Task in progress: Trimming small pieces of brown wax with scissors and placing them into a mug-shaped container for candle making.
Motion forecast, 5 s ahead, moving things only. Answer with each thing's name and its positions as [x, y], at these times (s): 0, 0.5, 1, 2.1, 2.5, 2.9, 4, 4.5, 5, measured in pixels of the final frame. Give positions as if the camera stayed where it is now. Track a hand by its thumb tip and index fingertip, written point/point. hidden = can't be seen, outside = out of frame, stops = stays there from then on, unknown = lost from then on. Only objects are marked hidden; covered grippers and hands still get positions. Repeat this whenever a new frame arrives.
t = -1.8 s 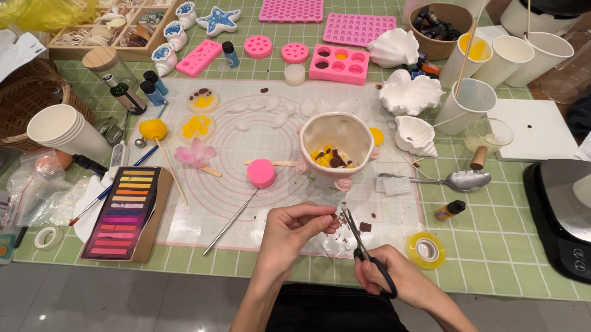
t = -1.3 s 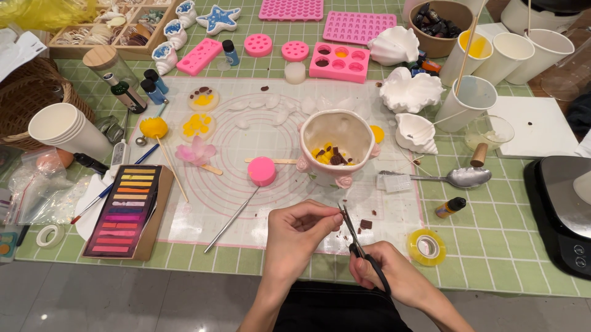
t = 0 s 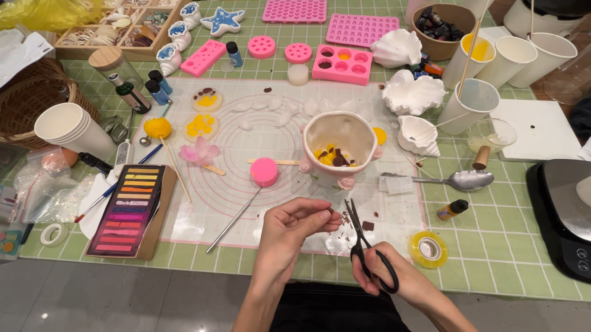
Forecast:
black-handled scissors: [362, 241] [357, 242] [357, 242] [365, 233] [353, 237] [402, 208] [411, 197] [407, 196] [402, 196]
small brown wax sliver: [331, 211] [335, 210] [337, 211] [325, 204] [334, 205] [346, 213] [365, 212] [361, 213] [359, 212]
left hand: [325, 215]/[331, 206] [330, 213]/[333, 206] [335, 216]/[336, 210] [316, 206]/[323, 198] [328, 208]/[333, 203] [335, 211]/[340, 210] [362, 223]/[359, 203] [354, 220]/[354, 211] [352, 219]/[353, 210]
right hand: [368, 251]/[367, 283] [357, 261]/[367, 280] [353, 257]/[370, 280] [359, 241]/[370, 273] [350, 248]/[359, 276] [362, 228]/[355, 220] [376, 212]/[372, 217] [370, 211]/[368, 225] [370, 208]/[365, 224]

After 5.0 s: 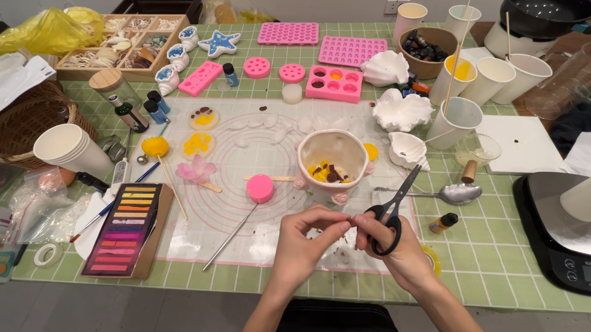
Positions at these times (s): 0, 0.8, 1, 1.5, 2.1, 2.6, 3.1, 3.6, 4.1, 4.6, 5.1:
black-handled scissors: [392, 205] [385, 236] [372, 240] [382, 239] [412, 228] [427, 228] [408, 237] [355, 258] [348, 257] [350, 256] [353, 255]
square brown wax piece: [368, 239] [368, 239] [368, 239] [368, 239] [368, 239] [368, 239] [360, 227] [338, 224] [336, 222] stops
left hand: [345, 227]/[345, 219] [327, 203]/[323, 202] [315, 245]/[312, 241] [335, 265]/[333, 264] [357, 244]/[354, 235] [362, 241]/[370, 228] [350, 233]/[356, 224] [327, 225]/[335, 217] [331, 219]/[332, 207] [327, 222]/[329, 213] [331, 223]/[332, 214]
right hand: [362, 217]/[358, 233] [373, 240]/[374, 225] [378, 249]/[367, 227] [372, 243]/[373, 230] [390, 236]/[398, 236] [409, 235]/[412, 239] [390, 247]/[392, 247] [345, 275]/[348, 286] [336, 275]/[340, 279] [341, 270]/[344, 280] [343, 268]/[351, 280]

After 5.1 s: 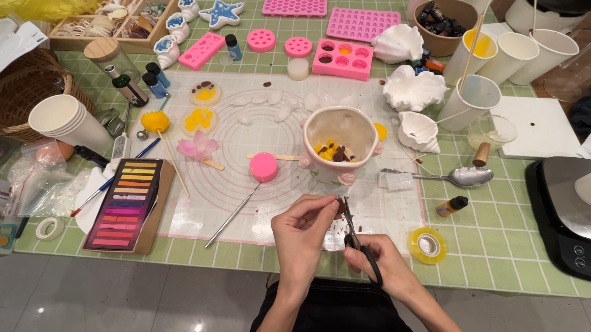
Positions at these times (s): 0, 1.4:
square brown wax piece: [340, 207] [321, 204]
left hand: [334, 206]/[336, 197] [318, 209]/[321, 195]
right hand: [346, 251]/[353, 263] [354, 249]/[368, 274]

